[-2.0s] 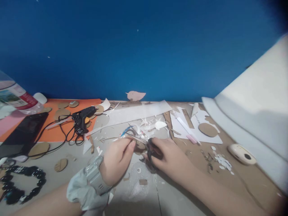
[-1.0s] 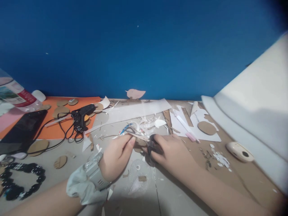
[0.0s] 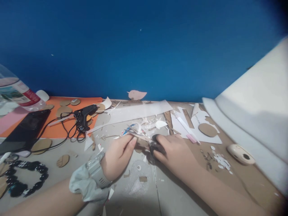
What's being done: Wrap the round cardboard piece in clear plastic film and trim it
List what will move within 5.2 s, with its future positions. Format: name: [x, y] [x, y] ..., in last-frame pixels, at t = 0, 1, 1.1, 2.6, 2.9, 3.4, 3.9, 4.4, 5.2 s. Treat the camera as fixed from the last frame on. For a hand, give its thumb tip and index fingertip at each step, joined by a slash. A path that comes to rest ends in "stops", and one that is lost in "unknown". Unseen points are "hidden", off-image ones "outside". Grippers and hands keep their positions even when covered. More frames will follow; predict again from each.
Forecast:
black-handled scissors: [149, 143] [148, 141] [148, 140] [148, 154] [148, 154] [148, 154] [148, 154] [133, 136] [119, 126]
small snippet of white tape: hidden hidden hidden hidden hidden [153, 147] [151, 148] [158, 136] [154, 139]
left hand: [135, 139]/[136, 148] [121, 127]/[126, 122] [117, 125]/[120, 119] [146, 155]/[145, 168] [146, 154]/[146, 167] [146, 155]/[145, 167] [147, 155]/[146, 169] [135, 133]/[134, 141] [119, 118]/[122, 124]
right hand: [157, 147]/[159, 148] [157, 144]/[159, 144] [157, 145]/[159, 144] [156, 148]/[152, 142] [154, 149]/[152, 143] [155, 150]/[152, 145] [157, 147]/[152, 147] [161, 137]/[160, 139] [158, 138]/[157, 140]

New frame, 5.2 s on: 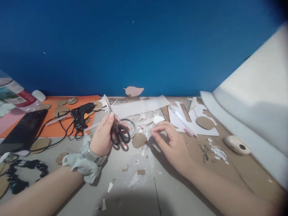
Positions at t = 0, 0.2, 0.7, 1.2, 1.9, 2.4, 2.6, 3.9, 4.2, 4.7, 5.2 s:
black-handled scissors: [115, 122] [114, 126] [121, 128] [121, 127] [117, 134] stops
small cardboard rectangle: [141, 172] [141, 172] [141, 172] [141, 172] hidden hidden hidden [140, 148] [139, 144] stops
small snippet of white tape: [150, 133] [149, 132] [146, 136] [145, 139] [145, 138] [148, 135] [147, 135] [141, 146] [143, 142] hidden hidden
left hand: [114, 114]/[118, 120] [118, 115]/[122, 119] [126, 128]/[124, 123] [127, 130]/[126, 123] [142, 174]/[142, 174] [146, 151]/[144, 158] [145, 145]/[141, 152] [141, 148]/[141, 166] [140, 145]/[142, 163] [138, 143]/[140, 161] [142, 144]/[145, 157]
right hand: [154, 131]/[153, 134] [154, 132]/[152, 134] [151, 136]/[148, 137] [149, 138]/[147, 140] [148, 137]/[147, 140] [150, 134]/[149, 136] [149, 135]/[148, 138] [143, 144]/[145, 146] [148, 142]/[146, 144] [147, 142]/[146, 143] [145, 140]/[147, 144]

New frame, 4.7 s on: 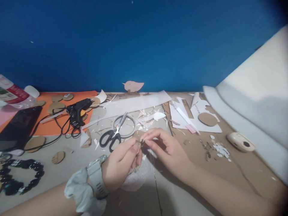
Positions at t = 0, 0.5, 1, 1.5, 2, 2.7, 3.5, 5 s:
small cardboard rectangle: [140, 144] [140, 142] [142, 141] [143, 139] [144, 139] [144, 139] [142, 141] [134, 132]
left hand: [138, 142]/[140, 161] [142, 143]/[145, 157] [143, 143]/[145, 159] [146, 141]/[152, 150] [147, 143]/[148, 163] [145, 142]/[145, 164] [142, 139]/[140, 161] [134, 133]/[135, 154]

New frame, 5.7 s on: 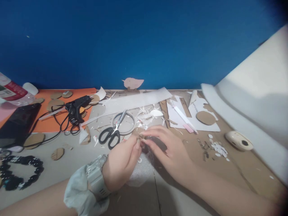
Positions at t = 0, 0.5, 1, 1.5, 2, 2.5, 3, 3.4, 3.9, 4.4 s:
left hand: [139, 143]/[140, 152] [140, 144]/[140, 156] [141, 144]/[140, 158] [141, 142]/[139, 160] [139, 144]/[140, 155] [142, 143]/[139, 159] stops
right hand: [148, 140]/[142, 138] [149, 142]/[143, 142] [149, 140]/[146, 143] [148, 137]/[145, 140] [147, 142]/[140, 143] [148, 143]/[142, 142] [147, 142]/[142, 143] [147, 143]/[142, 145] [148, 141]/[140, 133] [146, 139]/[144, 139]

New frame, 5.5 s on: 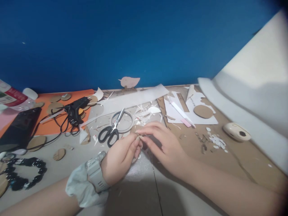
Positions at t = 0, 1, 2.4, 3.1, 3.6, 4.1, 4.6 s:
left hand: [139, 139]/[138, 152] [138, 138]/[136, 152] [138, 138]/[137, 148] [139, 137]/[137, 147] [138, 137]/[137, 147] [136, 132]/[139, 141] [139, 134]/[140, 146]
right hand: [146, 137]/[137, 134] [145, 136]/[138, 135] [142, 134]/[142, 137] [143, 131]/[144, 138] [142, 131]/[143, 138] [145, 129]/[144, 135] [144, 130]/[145, 138]

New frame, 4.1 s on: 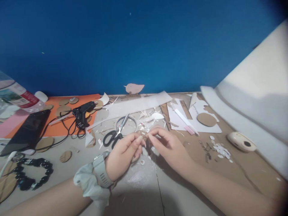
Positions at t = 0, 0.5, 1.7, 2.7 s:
left hand: [141, 137]/[144, 147] [144, 140]/[144, 151] [140, 140]/[140, 152] [142, 141]/[149, 144]
right hand: [149, 135]/[149, 141] [149, 136]/[150, 144] [146, 138]/[142, 135] [147, 140]/[143, 140]

